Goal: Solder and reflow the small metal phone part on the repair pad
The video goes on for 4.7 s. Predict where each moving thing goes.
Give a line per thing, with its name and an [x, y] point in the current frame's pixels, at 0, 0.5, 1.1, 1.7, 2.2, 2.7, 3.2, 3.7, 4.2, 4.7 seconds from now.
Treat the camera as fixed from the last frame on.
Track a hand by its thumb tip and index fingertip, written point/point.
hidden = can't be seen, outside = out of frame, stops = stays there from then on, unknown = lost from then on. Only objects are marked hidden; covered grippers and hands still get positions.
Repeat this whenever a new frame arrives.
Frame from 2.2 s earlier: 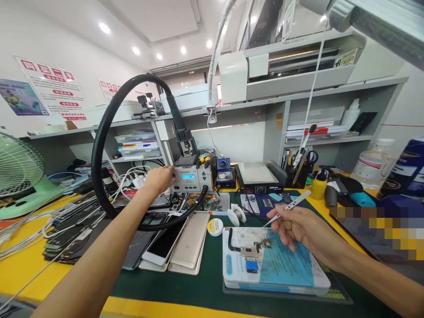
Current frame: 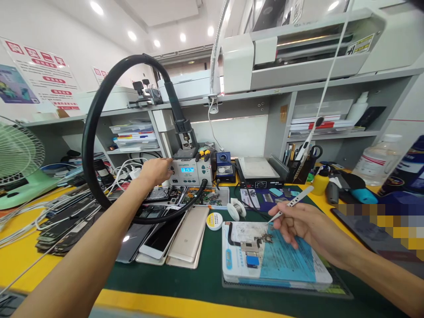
silver tweezers: [291, 204] [291, 204] [292, 203] [293, 204] [293, 204] [293, 204] [294, 204] [296, 205] [296, 204] [335, 184]
right hand: [277, 201]/[271, 216] [277, 202]/[272, 216] [276, 202]/[272, 216] [276, 201]/[271, 216] [276, 202]/[271, 216] [276, 202]/[271, 216] [276, 203]/[272, 217] [276, 203]/[273, 217] [275, 206]/[273, 217] [298, 182]/[289, 192]

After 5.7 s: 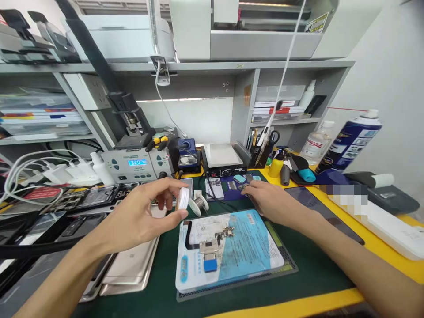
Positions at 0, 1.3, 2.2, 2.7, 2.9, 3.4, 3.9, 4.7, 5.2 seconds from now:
silver tweezers: [248, 179] [236, 187] hidden hidden hidden hidden hidden hidden hidden
small round flux tub: [182, 200] [168, 212] [230, 212] [243, 197] [243, 198] [245, 199] [245, 201] [241, 204] [239, 208]
round white lid with yellow label: [185, 200] [164, 213] [216, 210] [161, 217] [169, 211] [179, 202] [177, 209] stops
flat metal piece with blue tab: [209, 256] [209, 256] [209, 256] [209, 256] [209, 256] [209, 256] [210, 259] [137, 253] [138, 251]
black flex cable: [187, 238] [187, 238] [187, 238] [187, 238] [187, 238] [187, 238] [170, 237] [144, 236] [149, 237]
left hand: [184, 211]/[186, 189] [173, 216]/[173, 203] [217, 224]/[221, 192] [169, 221]/[165, 206] [175, 216]/[172, 202] [184, 209]/[177, 201] [208, 278]/[206, 261] [138, 261]/[137, 257] [146, 262]/[146, 247]
right hand: [254, 199]/[241, 195] [235, 213]/[230, 210] [238, 225]/[221, 197] [245, 207]/[235, 185] [247, 206]/[235, 185] [249, 208]/[237, 187] [248, 210]/[234, 187] [246, 218]/[232, 191] [242, 227]/[233, 198]

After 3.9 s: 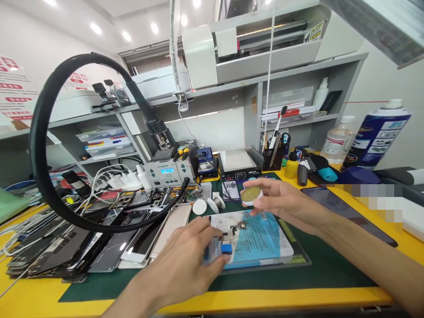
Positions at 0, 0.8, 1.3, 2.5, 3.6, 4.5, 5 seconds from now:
flat metal piece with blue tab: [226, 245] [171, 237] [172, 236] hidden hidden [173, 238] [176, 245]
black flex cable: [194, 228] [175, 226] [178, 227] hidden hidden [179, 224] [179, 224]
left hand: [223, 255]/[222, 244] [173, 241]/[172, 240] [178, 242]/[178, 233] [225, 233]/[227, 233] [226, 232]/[227, 233] [173, 249]/[173, 241] [175, 250]/[175, 246]
right hand: [252, 201]/[243, 185] [251, 208]/[242, 189] [249, 216]/[243, 195] [250, 216]/[242, 192] [250, 217]/[242, 193] [240, 207]/[238, 190] [242, 202]/[241, 187]

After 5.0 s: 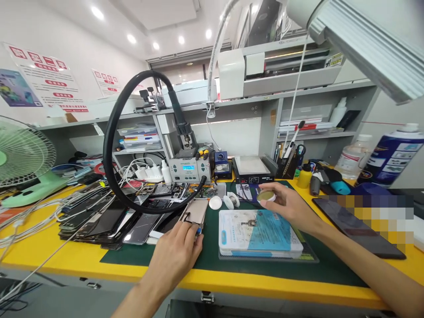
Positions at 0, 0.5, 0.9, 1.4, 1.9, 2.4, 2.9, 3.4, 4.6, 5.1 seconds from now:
small round flux tub: [266, 197] [269, 196] [269, 196] [230, 211] [227, 216] stops
flat metal piece with blue tab: [198, 229] [204, 208] [183, 200] [168, 224] [186, 224] [260, 190] [267, 192] [272, 195] [267, 222] [263, 223]
small metal phone part: [250, 223] [250, 223] [250, 223] [250, 223] [250, 223] [250, 223] [250, 223] [252, 220] [255, 211] [251, 213]
left hand: [199, 232]/[200, 229] [207, 219]/[208, 217] [182, 204]/[179, 202] [160, 227]/[159, 233] [176, 228]/[177, 237] [257, 204]/[256, 198] [249, 218]/[249, 214] [251, 219]/[247, 223] [252, 213]/[252, 212] [249, 216]/[247, 217]
right hand: [259, 200]/[257, 188] [264, 199]/[261, 187] [264, 200]/[260, 187] [226, 221]/[222, 199] [224, 211]/[223, 206] [256, 198]/[257, 214] [271, 199]/[279, 206] [278, 202]/[289, 208] [278, 226]/[287, 230] [274, 232]/[271, 224]

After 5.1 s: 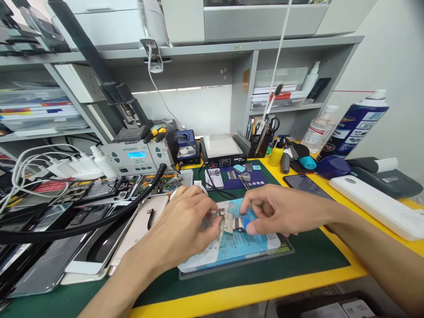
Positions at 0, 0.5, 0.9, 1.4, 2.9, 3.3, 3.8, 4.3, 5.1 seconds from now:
flat metal piece with blue tab: [235, 223] [234, 227] [234, 227] [234, 227] [235, 226] [237, 222] [236, 224] [235, 211] [235, 209]
small metal phone part: [220, 212] [219, 218] [219, 218] [219, 217] [220, 218] [220, 217] [220, 218] [216, 206] [215, 205]
left hand: [218, 217]/[215, 217] [200, 211]/[206, 214] [200, 223]/[213, 228] [202, 223]/[213, 225] [211, 220]/[213, 226] [211, 220]/[210, 227] [212, 219]/[211, 226] [210, 211]/[208, 217] [209, 209]/[210, 213]
right hand: [249, 237]/[245, 220] [243, 243]/[253, 229] [240, 241]/[254, 230] [241, 242]/[253, 231] [247, 232]/[249, 228] [249, 225]/[247, 222] [244, 230]/[245, 223] [241, 219]/[242, 209] [242, 210]/[243, 197]

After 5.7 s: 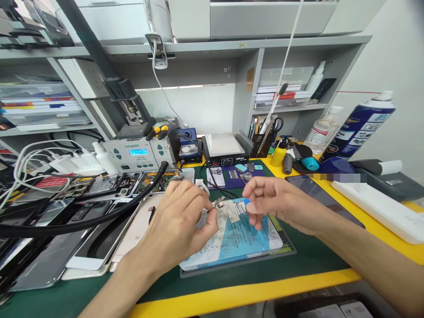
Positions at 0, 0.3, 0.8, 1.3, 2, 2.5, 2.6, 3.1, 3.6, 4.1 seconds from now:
flat metal piece with blue tab: [238, 209] [238, 210] [238, 210] [236, 222] [236, 223] [236, 223] [236, 223] [235, 224] [235, 224] [233, 219]
small metal phone part: [219, 204] [219, 204] [220, 204] [220, 215] [218, 217] [218, 217] [218, 217] [218, 217] [219, 216] [216, 212]
left hand: [213, 209]/[212, 213] [213, 209]/[212, 214] [213, 209]/[211, 214] [213, 217]/[210, 223] [209, 222]/[208, 226] [208, 221]/[207, 225] [208, 222]/[208, 224] [206, 220]/[208, 224] [211, 222]/[217, 222] [216, 216]/[217, 213]
right hand: [245, 209]/[246, 198] [246, 209]/[246, 198] [244, 209]/[245, 202] [243, 228]/[242, 220] [243, 228]/[243, 222] [242, 230]/[241, 221] [241, 230]/[240, 220] [241, 229]/[242, 224] [241, 229]/[241, 224] [238, 222]/[237, 217]

